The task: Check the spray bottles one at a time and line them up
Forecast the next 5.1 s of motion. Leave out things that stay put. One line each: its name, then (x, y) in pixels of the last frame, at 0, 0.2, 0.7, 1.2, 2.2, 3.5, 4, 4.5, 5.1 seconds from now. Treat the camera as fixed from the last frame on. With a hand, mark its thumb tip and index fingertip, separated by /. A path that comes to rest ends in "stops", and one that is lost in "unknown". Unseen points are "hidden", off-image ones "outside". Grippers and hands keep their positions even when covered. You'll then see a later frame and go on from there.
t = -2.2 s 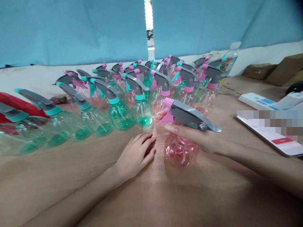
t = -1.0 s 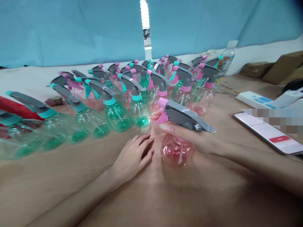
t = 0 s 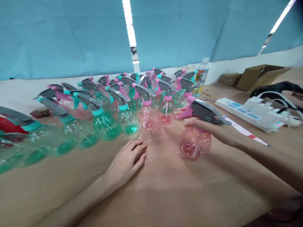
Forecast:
pink spray bottle: (196, 134) (195, 138) (216, 119) (205, 104) (203, 104) stops
green spray bottle: (5, 160) hidden hidden hidden hidden hidden hidden outside (130, 159)
left hand: (144, 154)/(148, 148) (156, 150)/(160, 144) (182, 143)/(186, 137) (186, 139)/(190, 134) (180, 140)/(187, 137) unknown
right hand: (186, 121)/(183, 118) (186, 132)/(182, 124) (213, 112)/(211, 114) (202, 96)/(203, 98) (209, 102)/(216, 93) outside outside outside (123, 141)/(122, 135)

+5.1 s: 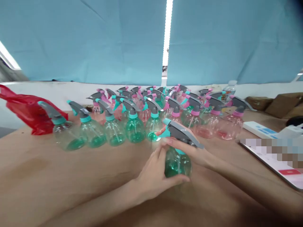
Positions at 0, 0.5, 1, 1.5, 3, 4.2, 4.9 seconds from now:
green spray bottle: (178, 158) (186, 153) stops
left hand: (190, 181)/(174, 141) (170, 177)/(170, 154) (166, 171)/(167, 154) stops
right hand: (165, 142)/(163, 137) (175, 135)/(175, 136) (174, 136)/(172, 133) (174, 135)/(172, 132) (175, 133)/(182, 138) (175, 136)/(172, 130) (175, 137)/(169, 129)

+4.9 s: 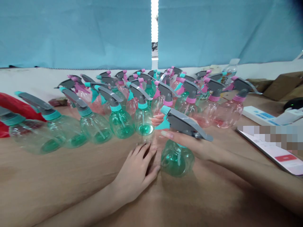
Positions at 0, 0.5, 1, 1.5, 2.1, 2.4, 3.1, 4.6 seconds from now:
right hand: (164, 135)/(157, 124) (163, 137)/(160, 124) (165, 133)/(174, 135) (163, 134)/(159, 121) (163, 133)/(157, 122) (163, 133)/(156, 122) (163, 134)/(161, 131) (164, 133)/(160, 125)

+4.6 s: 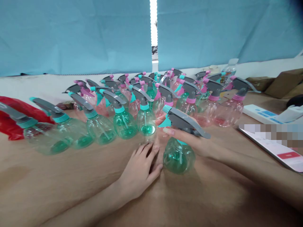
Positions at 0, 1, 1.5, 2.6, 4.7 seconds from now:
green spray bottle: (179, 150) (180, 150) (177, 149) (49, 205) (23, 144)
green spray bottle: (45, 134) (45, 134) (45, 134) (45, 134) (55, 209)
left hand: (160, 165)/(160, 150) (160, 164)/(160, 149) (162, 171)/(162, 149) outside/(19, 202) outside/(55, 183)
right hand: (165, 132)/(161, 124) (165, 129)/(171, 132) (163, 129)/(161, 125) outside outside/(24, 193)

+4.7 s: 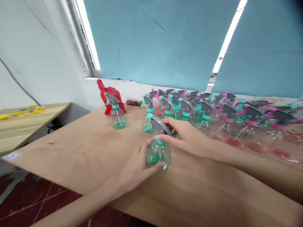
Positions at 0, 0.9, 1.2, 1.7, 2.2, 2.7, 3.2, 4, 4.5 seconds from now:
green spray bottle: (158, 152) (236, 156) (238, 146) stops
left hand: (166, 163)/(159, 138) (240, 178)/(232, 142) (216, 165)/(216, 147) (213, 163)/(213, 149) (212, 163)/(212, 152) (213, 163)/(212, 155) stops
right hand: (159, 138)/(161, 133) (234, 133)/(231, 130) (233, 125)/(229, 125) (237, 125)/(241, 132) (236, 127)/(231, 124) (233, 127)/(226, 120) (232, 127)/(223, 120) (232, 129)/(227, 120) (232, 128)/(229, 122)

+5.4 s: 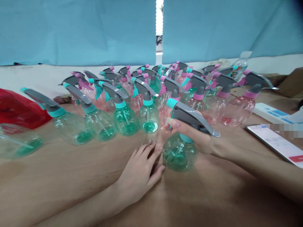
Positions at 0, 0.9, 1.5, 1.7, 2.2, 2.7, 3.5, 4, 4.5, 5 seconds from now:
right hand: (167, 123)/(167, 130) (164, 127)/(160, 118) (164, 128)/(159, 117) (164, 128)/(160, 115) (164, 128)/(161, 115) (164, 127)/(162, 117) (164, 127)/(161, 118) (166, 124)/(164, 124) unknown

